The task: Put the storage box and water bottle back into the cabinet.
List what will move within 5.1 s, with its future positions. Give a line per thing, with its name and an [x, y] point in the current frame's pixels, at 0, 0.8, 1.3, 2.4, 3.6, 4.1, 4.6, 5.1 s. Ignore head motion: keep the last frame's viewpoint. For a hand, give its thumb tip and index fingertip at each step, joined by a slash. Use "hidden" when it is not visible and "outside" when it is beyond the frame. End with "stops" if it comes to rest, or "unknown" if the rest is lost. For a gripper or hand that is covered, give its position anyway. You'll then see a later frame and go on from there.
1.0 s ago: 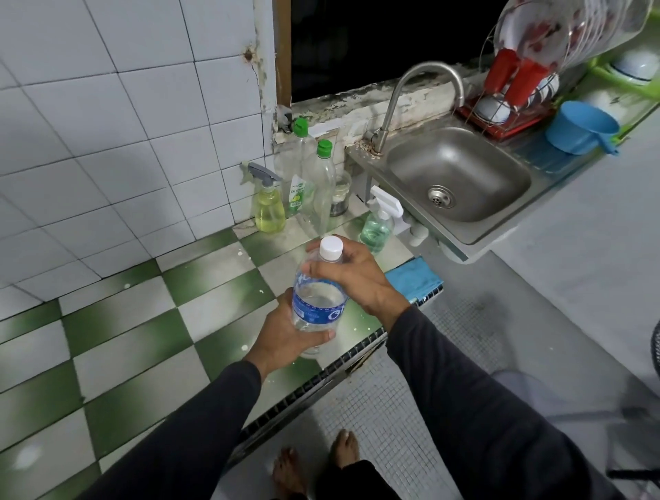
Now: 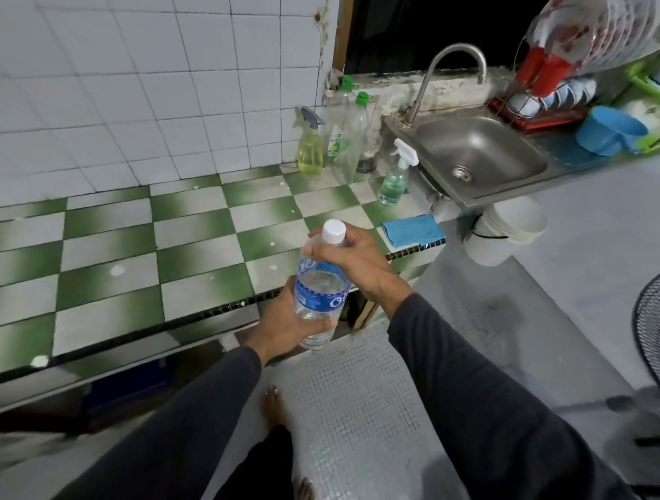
clear water bottle with blue label and white cap: [321, 287] [149, 418] [67, 454] [177, 405] [188, 359] [190, 347] stops
left hand: [340, 323]/[320, 276] [188, 454]/[170, 385] [114, 484]/[102, 417] [195, 423]/[185, 396] [204, 370]/[194, 351] [206, 359]/[193, 341] [203, 358]/[191, 340] [196, 359]/[184, 344]
right hand: [307, 252]/[311, 246] [97, 395]/[117, 369] outside/[31, 407] [154, 396]/[165, 384] [172, 357]/[177, 349] [173, 345]/[181, 335] [169, 347]/[177, 335] [178, 354]/[182, 335]

